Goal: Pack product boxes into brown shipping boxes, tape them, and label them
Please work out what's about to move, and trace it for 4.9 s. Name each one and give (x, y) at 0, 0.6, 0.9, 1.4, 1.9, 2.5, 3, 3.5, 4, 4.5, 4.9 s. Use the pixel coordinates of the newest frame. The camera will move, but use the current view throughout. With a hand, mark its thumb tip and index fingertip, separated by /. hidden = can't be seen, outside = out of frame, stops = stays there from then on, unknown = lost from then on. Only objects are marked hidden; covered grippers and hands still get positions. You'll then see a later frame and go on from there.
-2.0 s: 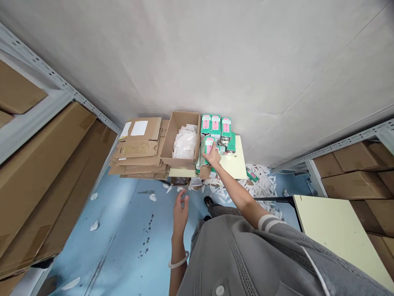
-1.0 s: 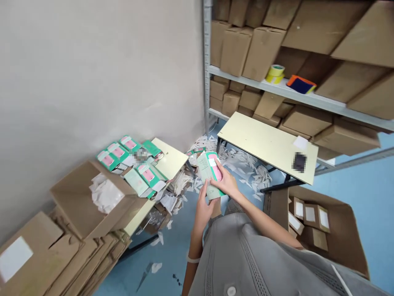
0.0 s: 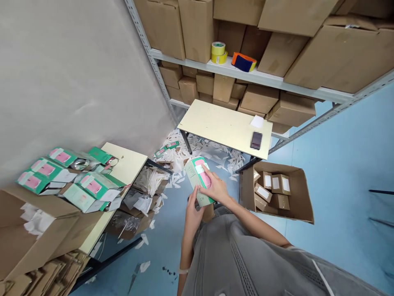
green product box: (201, 181) (235, 119) (224, 87) (221, 78) (231, 69) (227, 73) (222, 78) (224, 73) (223, 72) (216, 91) (220, 56)
pink bottle with silver lid: hidden hidden hidden (217, 123) (225, 115) (226, 115) (223, 118) (225, 109) (242, 86) (243, 99) (239, 94)
left hand: (206, 202)/(197, 185) (220, 169)/(221, 154) (216, 145)/(221, 132) (215, 121)/(218, 119) (222, 114)/(226, 111) (224, 116)/(227, 111) (221, 118)/(224, 112) (221, 119)/(223, 111) (218, 116)/(219, 108) (206, 123)/(203, 118) (223, 111)/(220, 98)
right hand: (200, 187)/(203, 165) (224, 155)/(232, 143) (223, 131)/(233, 124) unknown

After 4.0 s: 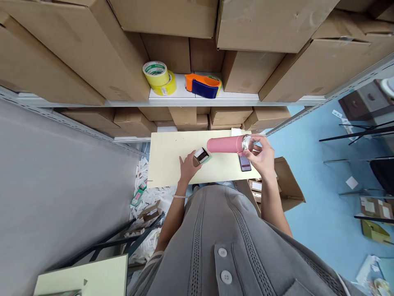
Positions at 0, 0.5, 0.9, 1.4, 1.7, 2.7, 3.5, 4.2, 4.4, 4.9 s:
green product box: (201, 156) (190, 154) (193, 159) stops
pink bottle with silver lid: (228, 145) (232, 155) (226, 153) (218, 145) (210, 138) (206, 142) (224, 158) (200, 147) (200, 148) (208, 148)
left hand: (200, 164)/(195, 152) (185, 170)/(177, 164) (205, 162)/(194, 145) (223, 158)/(215, 144) (211, 144)/(218, 140) (208, 144)/(213, 139) unknown
right hand: (242, 150)/(248, 143) (241, 160)/(248, 154) (237, 159)/(242, 151) (234, 146)/(233, 141) (228, 148)/(211, 157) (216, 162)/(222, 146) (224, 151)/(216, 155) (227, 154)/(207, 160) (225, 154)/(209, 162) (236, 153)/(233, 147)

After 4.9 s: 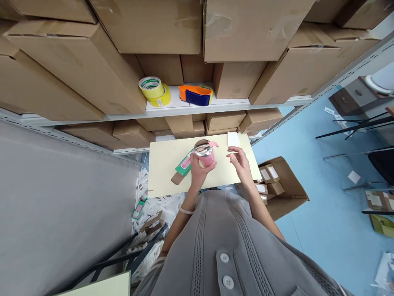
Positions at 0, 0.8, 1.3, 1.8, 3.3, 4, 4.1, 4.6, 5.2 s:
green product box: (185, 164) (185, 164) (186, 160) (186, 162) (189, 169) (190, 173) (191, 174) (193, 170) (198, 165)
pink bottle with silver lid: (205, 153) (217, 169) (220, 167) (221, 164) (200, 164) (200, 169) (200, 170) (200, 167) (202, 166)
left hand: (215, 163)/(203, 152) (198, 174)/(196, 163) (179, 175)/(179, 169) (186, 163)/(186, 165) (195, 173)/(195, 159) (201, 175)/(198, 163) stops
right hand: (231, 155)/(228, 149) (220, 168)/(223, 161) (223, 165)/(228, 160) (225, 163)/(230, 157) (202, 167)/(198, 158) (201, 173)/(195, 162) (201, 174)/(194, 163) (203, 165)/(194, 161) (204, 160)/(204, 160)

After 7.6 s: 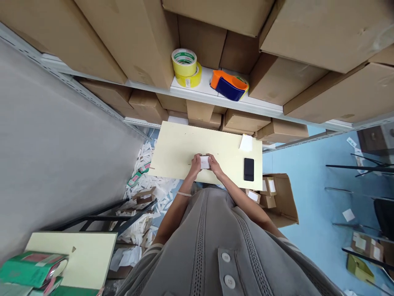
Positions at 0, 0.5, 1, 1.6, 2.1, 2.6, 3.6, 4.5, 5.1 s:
green product box: (205, 162) (174, 147) stops
left hand: (197, 155)/(201, 156) (166, 140)/(171, 143) (165, 143)/(170, 145) (124, 208)/(116, 203) outside outside outside outside unknown
right hand: (208, 157)/(205, 155) (175, 142)/(173, 141) (178, 143)/(179, 141) (212, 163)/(213, 152) (203, 197)/(200, 183) (139, 265)/(136, 240) outside outside unknown

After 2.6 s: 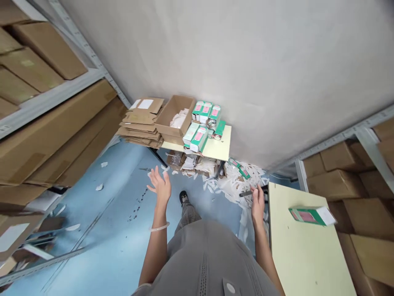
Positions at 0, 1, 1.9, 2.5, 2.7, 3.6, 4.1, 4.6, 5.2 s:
brown shipping box with white labels: (143, 111) (143, 111) (141, 110) (152, 101) (158, 114) (213, 215) (296, 276) (338, 294) (345, 286)
left hand: (164, 173)/(156, 168) (94, 150)/(86, 150) (116, 113)/(122, 117) (118, 92)/(125, 95) (129, 98)/(137, 99) (219, 172)/(229, 166) (291, 220)/(305, 220) (327, 258)/(335, 255) (353, 264)/(350, 258)
right hand: (256, 191)/(257, 185) (133, 127)/(136, 123) (133, 123)/(134, 111) (132, 104)/(139, 107) (135, 118)/(144, 124) (196, 239)/(203, 243) outside outside outside

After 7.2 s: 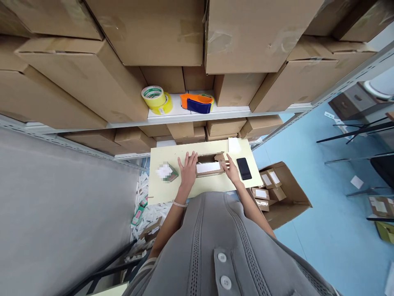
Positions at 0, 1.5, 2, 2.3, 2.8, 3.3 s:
orange and blue tape dispenser: (198, 103) (195, 102) (211, 129) (222, 154) (220, 156) (216, 158)
left hand: (191, 167)/(198, 154) (202, 176)/(209, 163) (202, 175)/(208, 163) (203, 176)/(208, 163) (203, 158)/(209, 159) (205, 155)/(203, 158)
right hand: (223, 165)/(227, 154) (192, 103)/(199, 100) (219, 117)/(222, 130) (225, 142)/(233, 152) (224, 144)/(232, 154) (219, 145)/(227, 157)

